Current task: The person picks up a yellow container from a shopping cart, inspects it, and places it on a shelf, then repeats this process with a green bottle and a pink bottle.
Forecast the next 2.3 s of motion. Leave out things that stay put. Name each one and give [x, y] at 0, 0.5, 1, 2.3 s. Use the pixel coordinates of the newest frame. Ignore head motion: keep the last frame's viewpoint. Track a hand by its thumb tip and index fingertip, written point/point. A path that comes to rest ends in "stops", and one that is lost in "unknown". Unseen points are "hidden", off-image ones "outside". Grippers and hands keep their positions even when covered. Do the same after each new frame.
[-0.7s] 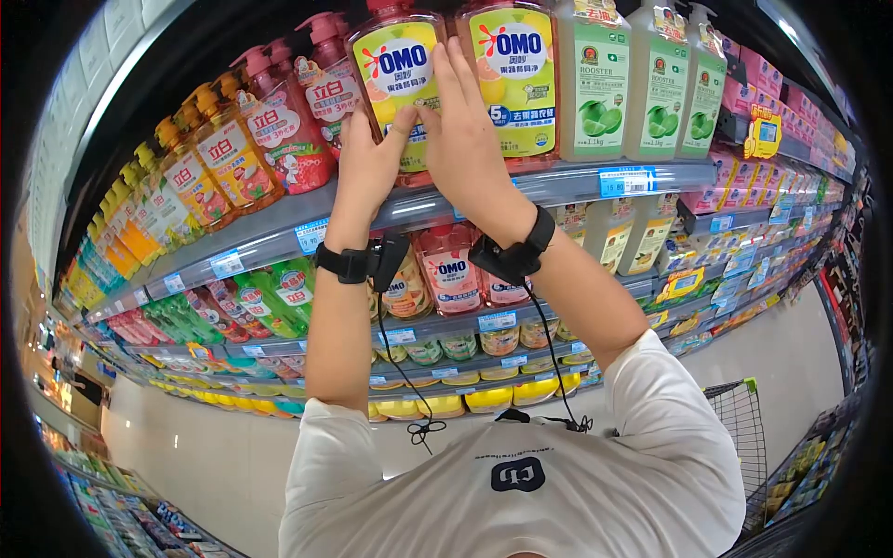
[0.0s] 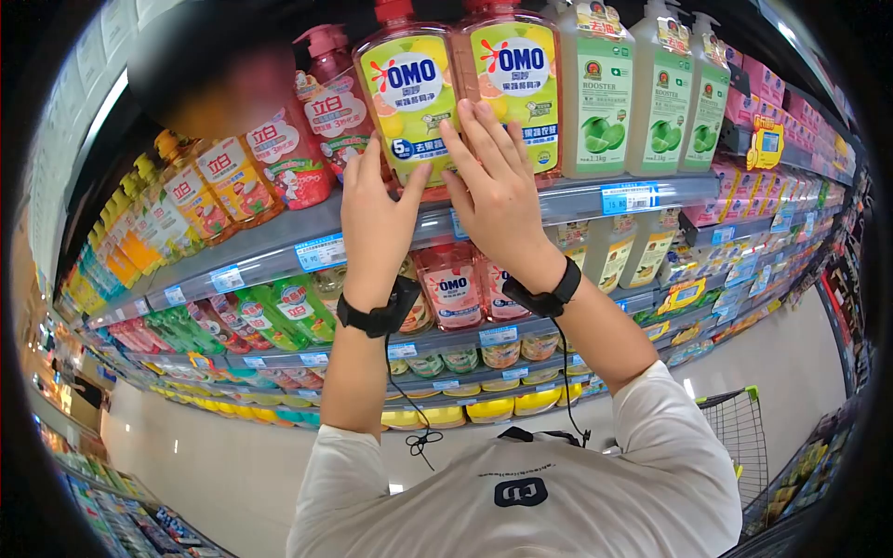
wire shopping cart with green corners: [734, 444] [734, 444] [725, 498] [678, 506]
left hand: [426, 167]/[382, 136] [529, 340]/[529, 327] [618, 401]/[620, 405] [419, 457]/[416, 455]
right hand: [456, 172]/[451, 130] [619, 333]/[612, 326] [700, 502]/[707, 504] [648, 545]/outside

